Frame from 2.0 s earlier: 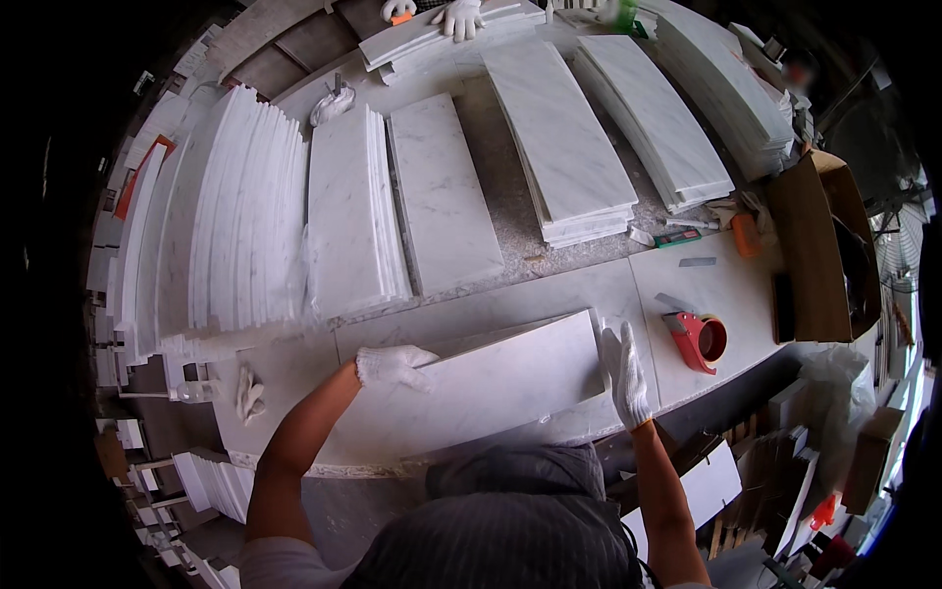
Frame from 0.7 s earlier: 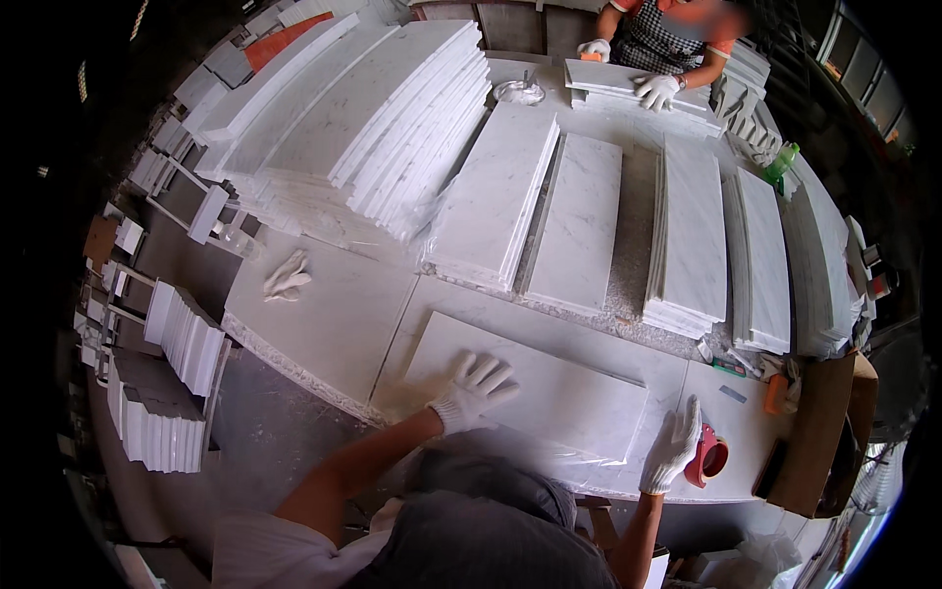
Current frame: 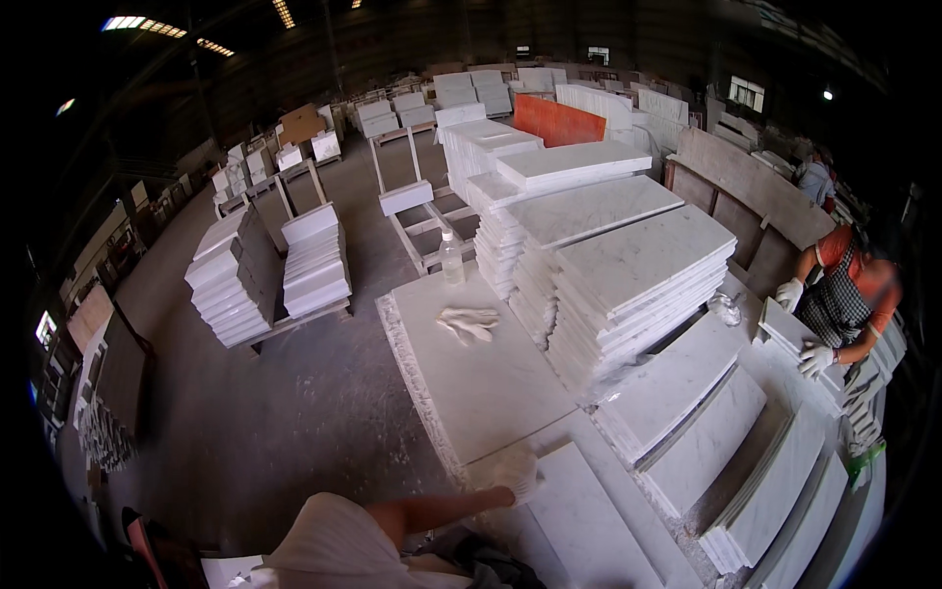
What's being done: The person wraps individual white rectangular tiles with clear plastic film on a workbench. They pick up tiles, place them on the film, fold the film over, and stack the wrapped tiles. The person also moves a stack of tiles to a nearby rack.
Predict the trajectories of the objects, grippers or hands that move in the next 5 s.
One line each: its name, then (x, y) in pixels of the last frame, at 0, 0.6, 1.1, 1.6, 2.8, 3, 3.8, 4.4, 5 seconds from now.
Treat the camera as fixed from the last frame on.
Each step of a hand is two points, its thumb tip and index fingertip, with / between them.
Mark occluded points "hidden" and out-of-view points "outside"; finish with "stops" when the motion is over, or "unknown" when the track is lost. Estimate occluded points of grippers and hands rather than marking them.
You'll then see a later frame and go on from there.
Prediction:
white marble tile: (674, 383) (674, 383) (674, 383) (674, 383) (712, 394) (727, 417) (591, 555) (593, 537) (592, 535)
left hand: (542, 478)/(531, 465) (534, 481)/(524, 472) (561, 466)/(561, 442) (624, 415)/(627, 387) (590, 463)/(590, 448) (598, 474)/(597, 467) (529, 504)/(541, 507) (539, 482)/(546, 480) (524, 477)/(522, 452)
right hand: (623, 588)/(644, 584) (630, 570)/(653, 565) (645, 584)/(668, 584) (632, 495)/(647, 485) (698, 452)/(700, 446) (718, 482)/(721, 474) outside (640, 587)/outside outside

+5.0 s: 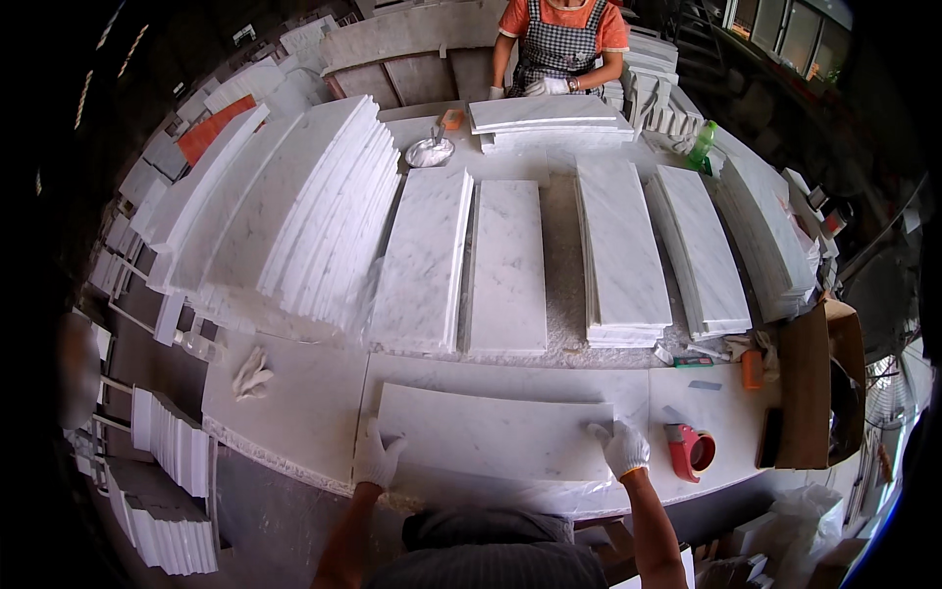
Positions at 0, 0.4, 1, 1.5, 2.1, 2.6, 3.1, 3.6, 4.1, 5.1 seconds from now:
left hand: (398, 442)/(376, 426) (395, 438)/(381, 429) (393, 439)/(383, 425) (384, 443)/(376, 430) (370, 439)/(365, 427) (372, 437)/(368, 424) (373, 423)/(369, 414) (391, 426)/(384, 425) (397, 431)/(386, 430) (384, 486)/(350, 467)
right hand: (596, 427)/(614, 434) (613, 439)/(625, 435) (589, 463)/(609, 450) (755, 451)/(782, 448) (746, 427)/(770, 439) (779, 432)/(796, 439) (602, 450)/(629, 439) (587, 444)/(611, 434) (592, 439)/(617, 427) (591, 493)/(629, 470)

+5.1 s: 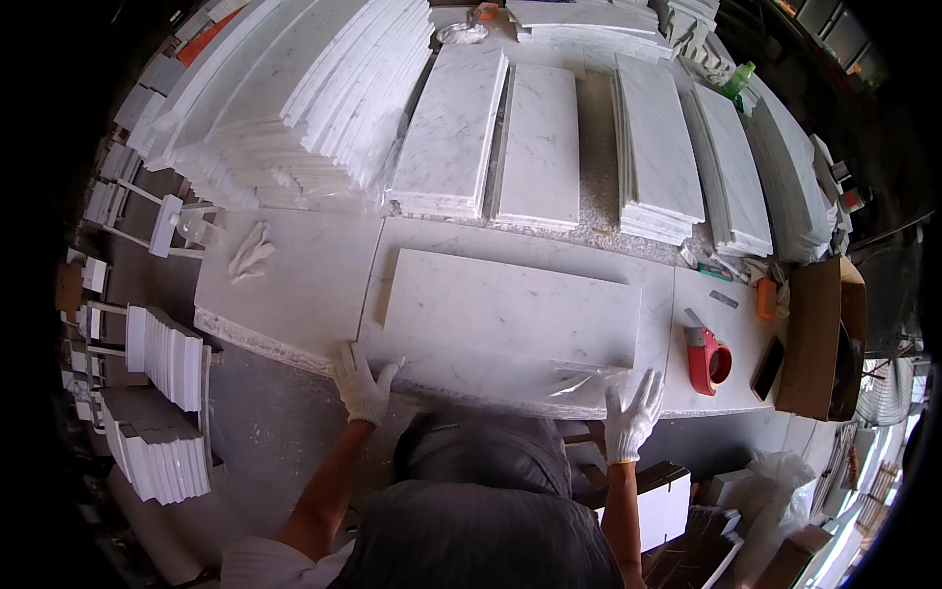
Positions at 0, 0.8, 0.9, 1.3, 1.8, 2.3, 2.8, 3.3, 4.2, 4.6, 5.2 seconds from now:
white marble tile: (447, 122) (447, 122) (447, 122) (447, 122) (447, 122) (447, 122) (447, 122) (447, 122) (466, 111) (453, 102) (504, 95)
clear plastic film: (503, 375) (503, 380) (504, 378) (492, 379) (524, 284) (513, 274) (518, 255) (516, 260) (522, 263) (519, 267) (511, 255)
left hand: (389, 368)/(353, 346) (393, 356)/(386, 352) (390, 353)/(384, 350) (391, 354)/(382, 352) (392, 234)/(410, 227) (454, 285)/(451, 258) (478, 173)/(468, 158) (468, 117)/(423, 100) (503, 142)/(479, 93) (473, 101)/(462, 88) (441, 88)/(444, 96)
right hand: (612, 390)/(653, 369) (617, 395)/(626, 393) (623, 390)/(629, 390) (612, 385)/(592, 389) (680, 265)/(666, 255) (571, 300)/(579, 275) (595, 270)/(602, 250) (595, 270)/(604, 246) (598, 267)/(604, 246) (594, 267)/(601, 243) (597, 265)/(604, 250)

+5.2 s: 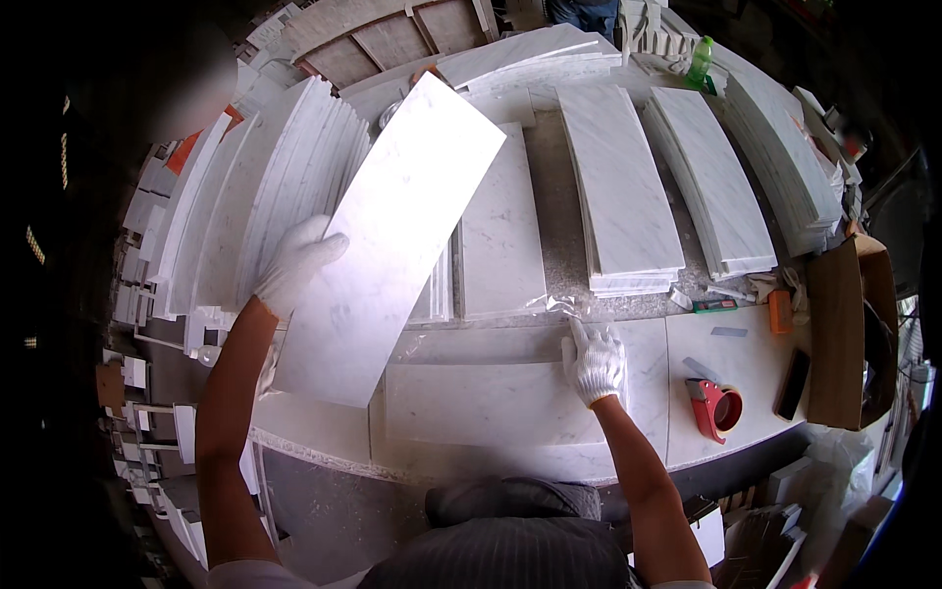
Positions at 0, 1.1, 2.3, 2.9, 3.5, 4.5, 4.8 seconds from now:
white marble tile: (390, 243) (504, 401) (455, 382) stops
white marble tile: (500, 228) (500, 228) (500, 228) (498, 209) (488, 223) (511, 406) (504, 401)
left hand: (344, 239)/(354, 240) (486, 377)/(492, 366) (475, 332)/(459, 303) (492, 272)/(465, 269) (454, 238)/(470, 246) (478, 375)/(464, 357) (487, 436)/(494, 402)
right hand: (572, 340)/(578, 320) (584, 319)/(577, 326) (549, 296)/(563, 271) (521, 258)/(537, 264) (509, 305)/(507, 297) (558, 436)/(543, 426) (559, 430)/(542, 424)

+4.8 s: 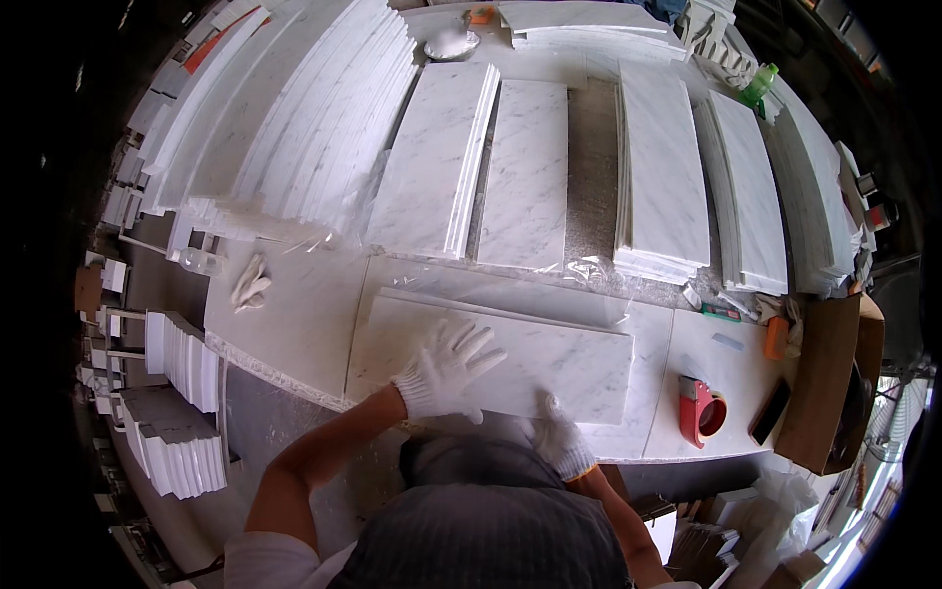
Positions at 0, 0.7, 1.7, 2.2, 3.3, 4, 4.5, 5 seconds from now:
clear plastic film: (508, 290) (508, 290) (496, 343) (519, 363) (517, 362) (512, 363) (496, 359) (506, 353)
left hand: (480, 390)/(496, 355) (483, 404)/(494, 366) (416, 340)/(416, 338) (532, 375)/(544, 350) (568, 409)/(585, 383) (563, 425)/(585, 393) (549, 410)/(553, 384) (507, 409)/(523, 376)
right hand: (555, 398)/(534, 388) (559, 296)/(559, 255) (590, 384)/(601, 382) (599, 436)/(605, 432) (609, 362)/(638, 354) (629, 376)/(630, 395) (584, 383)/(594, 351) (581, 396)/(603, 360)

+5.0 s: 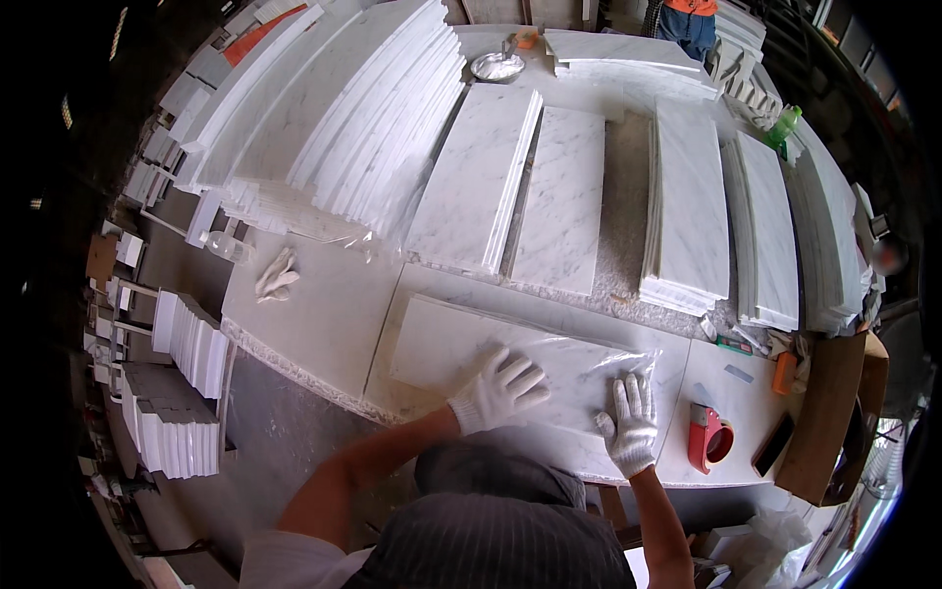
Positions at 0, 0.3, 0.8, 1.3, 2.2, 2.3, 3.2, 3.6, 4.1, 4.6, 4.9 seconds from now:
white marble tile: (471, 174) (471, 174) (484, 174) (473, 169) (559, 306) (550, 340) (543, 369) (540, 365) (542, 368) (534, 367) (522, 371)
clear plastic film: (527, 371) (538, 372) (519, 400) (519, 400) (519, 400) (519, 400) (524, 424) (525, 426) (533, 431) (543, 445) hidden
left hand: (525, 424)/(544, 393) (542, 373)/(552, 334) (479, 167)/(438, 150) (476, 158)/(438, 155) (503, 331)/(506, 297) (487, 356)/(512, 333) (511, 385)/(536, 375) (506, 385)/(531, 373) (515, 391)/(535, 383) (515, 427)/(525, 392) (592, 380)/(593, 356)
right hand: (599, 417)/(621, 384) (599, 423)/(621, 392) (592, 420)/(614, 387) (594, 420)/(614, 390) (609, 435)/(623, 411) (611, 439)/(623, 416) (642, 406)/(650, 403) (635, 408)/(634, 407) (633, 423)/(629, 417) (661, 433)/(654, 431) (608, 405)/(580, 375)

